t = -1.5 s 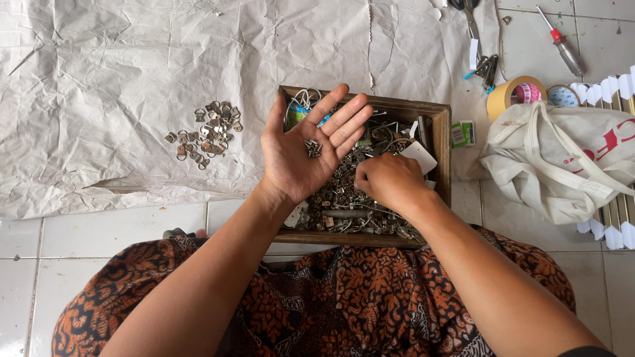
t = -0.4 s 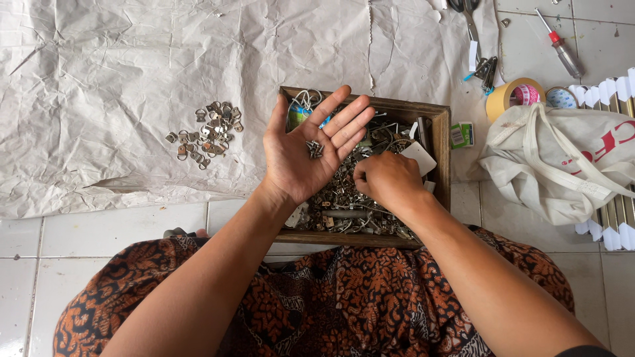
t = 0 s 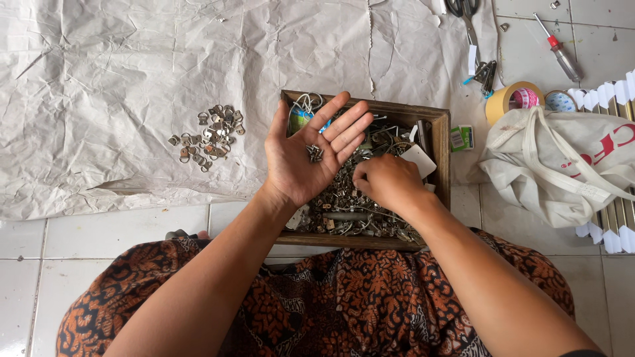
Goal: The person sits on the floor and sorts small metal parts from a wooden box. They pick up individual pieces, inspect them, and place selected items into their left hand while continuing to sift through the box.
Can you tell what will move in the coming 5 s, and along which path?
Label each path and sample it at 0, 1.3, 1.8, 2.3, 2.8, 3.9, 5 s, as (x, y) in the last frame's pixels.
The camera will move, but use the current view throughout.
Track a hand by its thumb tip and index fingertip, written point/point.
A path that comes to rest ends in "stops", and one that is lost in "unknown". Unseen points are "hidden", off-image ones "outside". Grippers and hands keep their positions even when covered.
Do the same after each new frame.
left hand: (282, 99)/(347, 94) (279, 101)/(347, 96) (281, 101)/(348, 95) (289, 108)/(353, 105) (283, 107)/(351, 103) (283, 108)/(351, 103) (265, 100)/(334, 88)
right hand: (357, 180)/(358, 181) (347, 182)/(346, 181) (348, 187)/(347, 187) (368, 142)/(366, 139) (383, 132)/(379, 139) (325, 169)/(328, 166) (360, 189)/(348, 181)

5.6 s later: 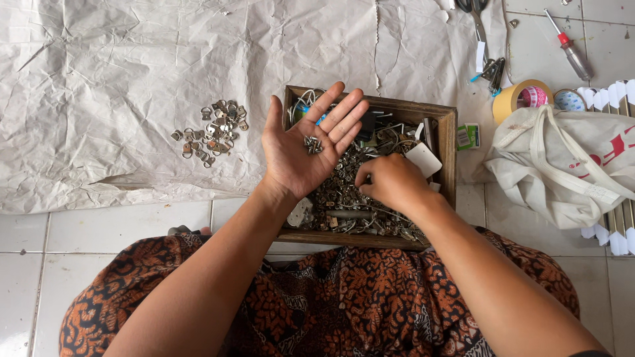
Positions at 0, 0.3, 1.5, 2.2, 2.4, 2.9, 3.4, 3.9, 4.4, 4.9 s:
right hand: (363, 185)/(361, 182) (368, 182)/(361, 177) (369, 184)/(365, 180) (362, 183)/(356, 170) (357, 177)/(348, 171) (360, 181)/(351, 174) (363, 180)/(360, 179) (356, 173)/(358, 181) (356, 171)/(362, 182) (354, 179)/(359, 183)

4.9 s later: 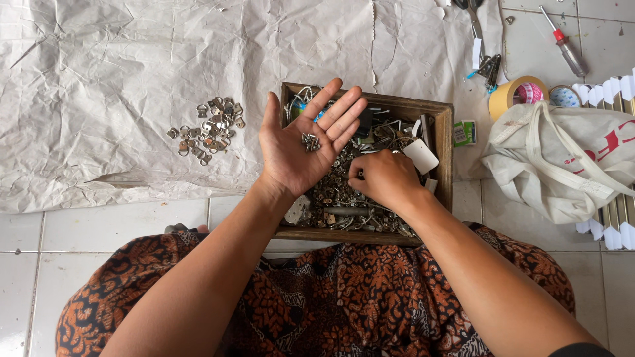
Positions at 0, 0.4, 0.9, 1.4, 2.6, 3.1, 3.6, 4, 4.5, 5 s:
right hand: (351, 177)/(356, 180) (360, 173)/(355, 171) (352, 163)/(353, 163) (351, 169)/(362, 171) (365, 185)/(367, 182) (370, 174)/(365, 175) (368, 170)/(359, 170) (374, 171)/(365, 172) (363, 180)/(356, 176) (363, 174)/(362, 174)

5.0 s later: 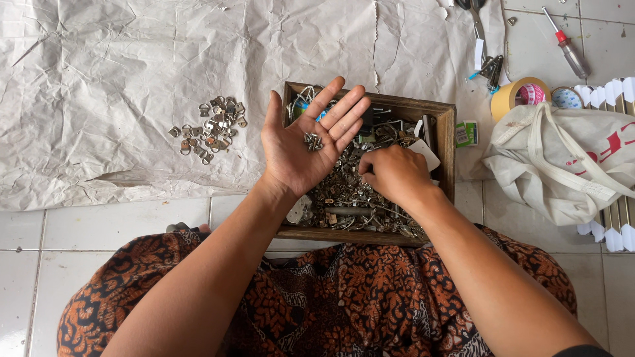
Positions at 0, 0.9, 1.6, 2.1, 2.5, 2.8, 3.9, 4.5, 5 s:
left hand: (272, 90)/(342, 79) (275, 92)/(343, 81) (272, 90)/(342, 80) (276, 95)/(345, 85) (277, 96)/(345, 86) (282, 102)/(350, 94) stops
right hand: (365, 174)/(363, 174) (362, 172)/(357, 169) (354, 185)/(355, 180) (355, 180)/(358, 184) (348, 178)/(357, 182) (372, 153)/(378, 153) (371, 163)/(367, 163) (373, 182)/(373, 175) (364, 186)/(365, 181)

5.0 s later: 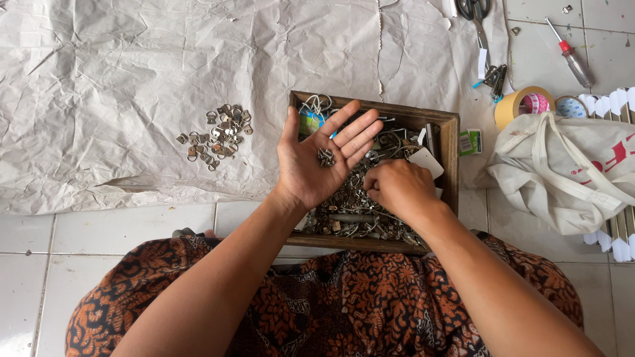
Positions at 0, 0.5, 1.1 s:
right hand: (368, 193)/(368, 187) (367, 187)/(369, 190) (376, 162)/(378, 162)

